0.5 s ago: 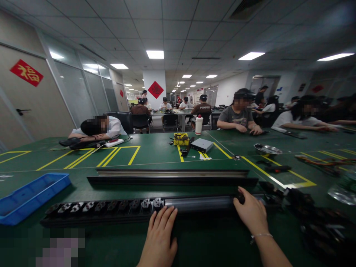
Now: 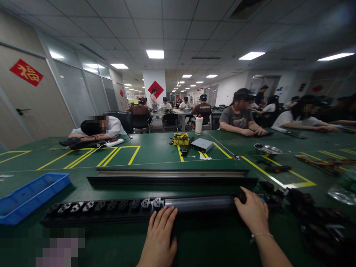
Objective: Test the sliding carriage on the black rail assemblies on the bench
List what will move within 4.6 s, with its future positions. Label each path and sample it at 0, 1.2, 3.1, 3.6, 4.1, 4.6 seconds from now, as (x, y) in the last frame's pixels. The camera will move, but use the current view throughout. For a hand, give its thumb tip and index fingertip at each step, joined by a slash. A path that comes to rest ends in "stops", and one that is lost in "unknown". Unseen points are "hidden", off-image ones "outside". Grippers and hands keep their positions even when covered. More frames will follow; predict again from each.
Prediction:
black socket module: (243, 198) (262, 198) (294, 202) (272, 193) hidden hidden
black socket module: (158, 202) (158, 202) (158, 202) (158, 201) (158, 202) (165, 202)
left hand: (164, 236)/(177, 210) (164, 235)/(177, 210) (164, 235)/(177, 210) (164, 228)/(169, 204) (164, 230)/(171, 207) (167, 234)/(177, 214)
right hand: (238, 196)/(242, 188) (255, 196)/(260, 194) (291, 205)/(299, 199) (271, 196)/(269, 186) (223, 196)/(220, 191) (224, 196)/(220, 192)

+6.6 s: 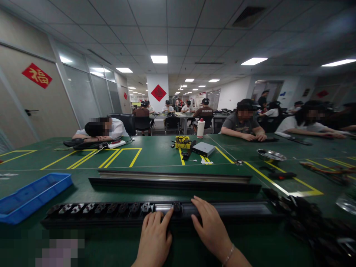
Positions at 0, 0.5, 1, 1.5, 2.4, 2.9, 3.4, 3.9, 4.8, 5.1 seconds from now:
black socket module: (177, 207) (180, 207) (183, 209) (187, 208) (191, 208) (195, 207) (198, 207) (202, 207) (208, 206) (209, 206)
right hand: (195, 214)/(191, 201) (177, 211)/(179, 203) (182, 211)/(183, 202) (189, 210)/(188, 202) (189, 209)/(193, 198) (194, 208)/(198, 196) (198, 208)/(199, 195) (199, 208)/(205, 195) (206, 207)/(207, 196) (207, 208)/(212, 197)

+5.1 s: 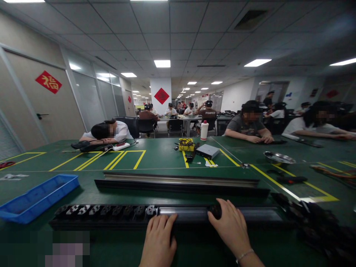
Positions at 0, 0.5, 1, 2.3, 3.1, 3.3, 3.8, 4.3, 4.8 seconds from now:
black socket module: (215, 211) (221, 210) (223, 210) (235, 209) (240, 209) (243, 209) (246, 210) (249, 209) (251, 210)
right hand: (213, 212)/(218, 201) (219, 211)/(219, 200) (221, 212)/(224, 201) (233, 211)/(234, 199) (237, 210)/(238, 199) (239, 210)/(240, 199) (241, 210)/(245, 202) (244, 209)/(246, 200) (247, 208)/(248, 199)

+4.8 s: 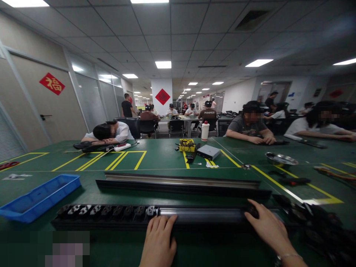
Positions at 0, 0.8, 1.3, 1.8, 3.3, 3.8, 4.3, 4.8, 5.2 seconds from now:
black socket module: (253, 211) (259, 213) (258, 213) (261, 213) (272, 215) (276, 216) (278, 214) (282, 215) (284, 216)
right hand: (249, 210)/(249, 201) (252, 211)/(255, 203) (252, 211)/(256, 201) (255, 210)/(259, 204) (262, 210)/(276, 207) (266, 210)/(280, 208) (268, 210)/(281, 208) (272, 210)/(286, 210) (273, 209)/(288, 211)

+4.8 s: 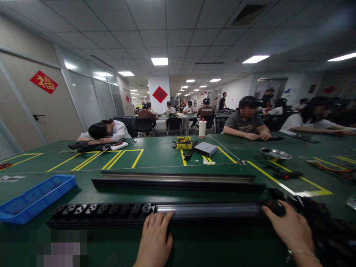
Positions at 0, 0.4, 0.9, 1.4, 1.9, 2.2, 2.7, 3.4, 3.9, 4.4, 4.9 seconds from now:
black socket module: (275, 208) (277, 209) (283, 210) (293, 212) (299, 215) (305, 215) (297, 210) hidden hidden hidden hidden
black socket module: (148, 208) (148, 208) (148, 208) (148, 208) (148, 208) (148, 208) (148, 208) (149, 208) (152, 207) (156, 208) (159, 208)
left hand: (165, 233)/(173, 214) (165, 232)/(173, 214) (165, 233)/(173, 214) (165, 234)/(173, 216) (165, 234)/(173, 216) (163, 232)/(172, 216) (164, 230)/(171, 216) (159, 222)/(163, 208) (158, 219)/(160, 207) (156, 218)/(155, 200) (160, 218)/(155, 203)
right hand: (266, 203)/(279, 203) (267, 202)/(281, 203) (272, 203)/(286, 204) (284, 207)/(294, 207) (292, 207)/(297, 210) (301, 211)/(305, 210) (295, 215)/(302, 203) (234, 207)/(229, 199) stops

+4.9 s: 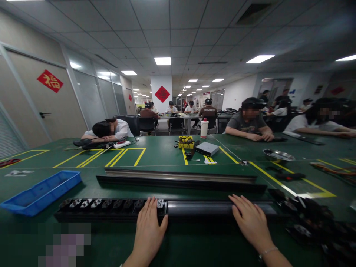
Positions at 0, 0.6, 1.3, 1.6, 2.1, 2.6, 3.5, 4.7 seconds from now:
black socket module: (161, 204) (166, 204) (171, 204) (171, 204) (178, 204) (184, 205) (189, 205) (193, 206)
left hand: (161, 214)/(156, 200) (162, 219)/(163, 201) (163, 226)/(169, 204) (164, 225)/(168, 204) (168, 229)/(175, 211) (171, 239)/(181, 212) (171, 242)/(186, 215) (170, 238)/(185, 216)
right hand: (234, 206)/(229, 198) (234, 207)/(229, 198) (233, 206)/(229, 198) (234, 206)/(229, 198) (234, 207)/(229, 198) (234, 206)/(229, 198) (188, 210)/(192, 198) (194, 208)/(192, 200)

